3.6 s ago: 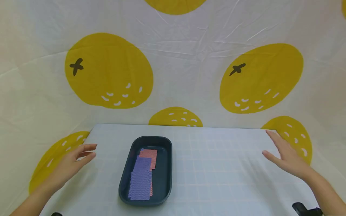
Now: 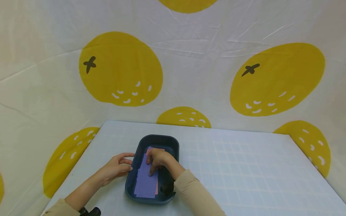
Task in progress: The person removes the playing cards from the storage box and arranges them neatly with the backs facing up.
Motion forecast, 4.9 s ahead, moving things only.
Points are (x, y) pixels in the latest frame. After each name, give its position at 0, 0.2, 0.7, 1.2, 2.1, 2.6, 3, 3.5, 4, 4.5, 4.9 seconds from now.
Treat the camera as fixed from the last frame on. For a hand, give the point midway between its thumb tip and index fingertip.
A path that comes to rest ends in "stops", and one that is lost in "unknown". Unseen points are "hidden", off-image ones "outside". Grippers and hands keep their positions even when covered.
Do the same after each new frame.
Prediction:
blue-backed playing card: (146, 181) (146, 180) (146, 176) (147, 169) (147, 158) (151, 154) (157, 151) (171, 148) (179, 147) (188, 147) (193, 149)
right hand: (147, 171) (148, 174) (148, 172) (148, 162) (150, 151) (155, 147) (161, 144) (175, 141) (183, 141) (192, 141) (198, 143)

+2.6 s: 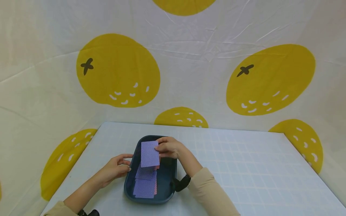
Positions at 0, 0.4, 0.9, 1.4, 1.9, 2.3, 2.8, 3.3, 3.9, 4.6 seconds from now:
blue-backed playing card: (150, 154) (155, 151) (169, 148) (177, 147) (186, 147) (191, 149) (194, 151) (195, 154) stops
right hand: (153, 147) (159, 144) (173, 141) (181, 141) (190, 141) (195, 143) (199, 146) (199, 149) (200, 150) (195, 143)

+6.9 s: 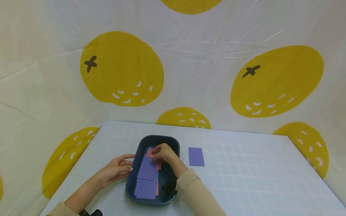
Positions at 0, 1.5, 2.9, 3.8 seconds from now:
blue-backed playing card: (148, 168) (147, 167) (151, 156) (171, 151)
right hand: (150, 159) (150, 161) (155, 148) (174, 143)

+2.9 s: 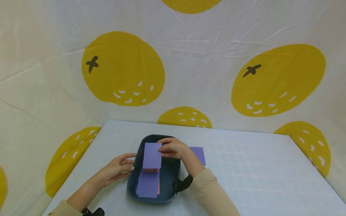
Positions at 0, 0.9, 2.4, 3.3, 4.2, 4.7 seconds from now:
blue-backed playing card: (152, 155) (172, 150) (202, 150) (213, 152) (215, 157) (215, 158)
right hand: (156, 147) (175, 142) (205, 141) (215, 144) (218, 149) (218, 151)

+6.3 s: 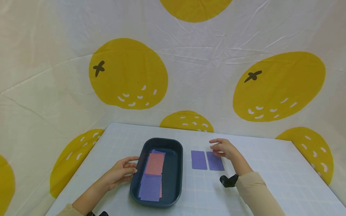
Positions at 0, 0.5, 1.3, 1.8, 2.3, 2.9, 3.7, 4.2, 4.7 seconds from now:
right hand: (211, 147) (196, 143) (175, 143) (161, 145) (155, 152) (155, 160) (156, 163) (157, 159) (156, 156)

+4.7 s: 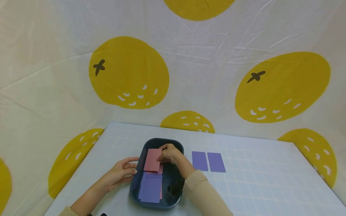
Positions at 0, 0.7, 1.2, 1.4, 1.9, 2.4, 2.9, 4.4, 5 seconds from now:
red-backed playing card: (153, 160) (155, 154) (164, 151) (169, 150) (184, 149) (200, 150) (215, 151) (235, 161) (236, 162)
right hand: (157, 156) (158, 150) (167, 147) (172, 146) (188, 145) (204, 146) (221, 147) (241, 157) (242, 158)

